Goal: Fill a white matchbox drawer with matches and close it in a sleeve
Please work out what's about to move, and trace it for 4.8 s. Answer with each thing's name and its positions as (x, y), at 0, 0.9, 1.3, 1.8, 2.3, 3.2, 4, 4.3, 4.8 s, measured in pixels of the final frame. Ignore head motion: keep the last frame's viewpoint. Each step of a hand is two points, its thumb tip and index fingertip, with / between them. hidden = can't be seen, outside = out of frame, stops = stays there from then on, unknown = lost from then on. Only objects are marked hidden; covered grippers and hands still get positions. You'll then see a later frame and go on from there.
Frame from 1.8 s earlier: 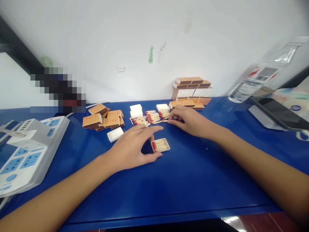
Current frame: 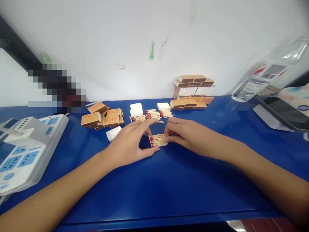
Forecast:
small bunch of red-tipped matches: hidden hidden hidden (168, 121) (168, 123) (157, 144) stops
right hand: (166, 137)/(169, 140) (164, 132)/(164, 135) (171, 119)/(170, 118) (170, 122)/(174, 123) (170, 122)/(175, 124) (161, 144)/(164, 144) (159, 144)/(161, 145) (161, 141)/(162, 144) (160, 139)/(162, 142)

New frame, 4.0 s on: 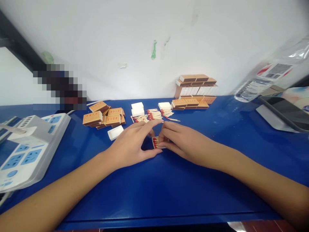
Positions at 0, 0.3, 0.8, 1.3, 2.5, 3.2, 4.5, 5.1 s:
right hand: (160, 143)/(162, 145) (162, 141)/(163, 144) (162, 139)/(163, 141) (161, 139)/(163, 144) (163, 136)/(163, 139) (165, 133)/(168, 135) (165, 135)/(169, 138) (165, 135)/(168, 139)

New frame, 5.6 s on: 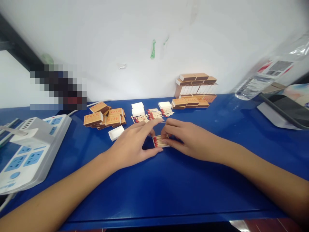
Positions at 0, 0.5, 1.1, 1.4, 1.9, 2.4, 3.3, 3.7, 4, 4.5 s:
small bunch of red-tipped matches: hidden hidden (172, 118) (166, 128) (160, 138) (159, 139) (160, 139) hidden hidden hidden
right hand: (165, 140)/(165, 142) (172, 116)/(170, 115) (172, 116)/(176, 118) (166, 126)/(171, 128) (163, 136)/(165, 139) (162, 135)/(162, 138) (163, 138)/(165, 140) (162, 138)/(163, 139) (160, 139)/(164, 142) (164, 137)/(164, 140)

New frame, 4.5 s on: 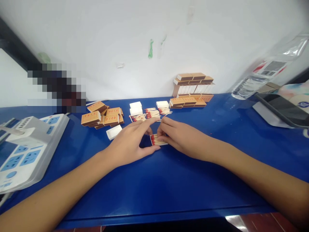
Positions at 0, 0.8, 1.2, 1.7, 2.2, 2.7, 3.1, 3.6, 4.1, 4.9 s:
small bunch of red-tipped matches: hidden hidden hidden hidden hidden (168, 116) (157, 135) (156, 136) (156, 136) hidden
right hand: (161, 135)/(161, 139) (160, 136)/(160, 138) (163, 136)/(156, 142) (163, 139)/(157, 146) (170, 115)/(169, 114) (170, 114)/(172, 116) (161, 133)/(166, 138) (158, 137)/(162, 140) (160, 133)/(160, 136) (165, 121)/(167, 124)

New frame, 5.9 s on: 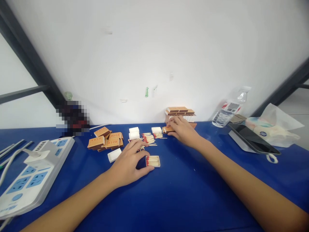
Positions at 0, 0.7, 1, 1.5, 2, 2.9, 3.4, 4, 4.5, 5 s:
white matchbox drawer: (153, 162) (151, 157) (150, 155) (150, 153) (148, 155) (148, 154) (147, 152) (146, 155) (145, 159) (143, 160)
orange-brown matchbox sleeve: hidden (165, 150) (162, 152) (162, 151) (158, 154) (155, 153) (154, 150) (153, 154) (150, 157) (149, 158)
left hand: (153, 167)/(150, 160) (152, 164)/(150, 154) (152, 162)/(149, 151) (151, 159)/(149, 150) (153, 164)/(150, 151) (153, 162)/(150, 144) (148, 148)/(150, 148) (149, 151)/(151, 148) (147, 150)/(154, 153) (146, 150)/(156, 149)
right hand: (168, 132)/(167, 128) (164, 158)/(157, 144) (162, 160)/(153, 147) (160, 160)/(153, 149) (156, 161)/(151, 150) (155, 159)/(152, 149) (155, 155)/(152, 145) (153, 162)/(147, 148) (149, 167)/(146, 150) (150, 168)/(145, 151)

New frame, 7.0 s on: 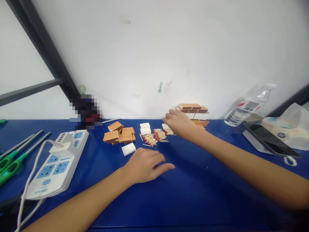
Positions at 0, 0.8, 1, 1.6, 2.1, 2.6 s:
left hand: (174, 167)/(163, 165) (171, 164)/(165, 164) (171, 163)/(163, 164) (166, 156)/(161, 158) (155, 141)/(153, 143) (151, 137)/(149, 134)

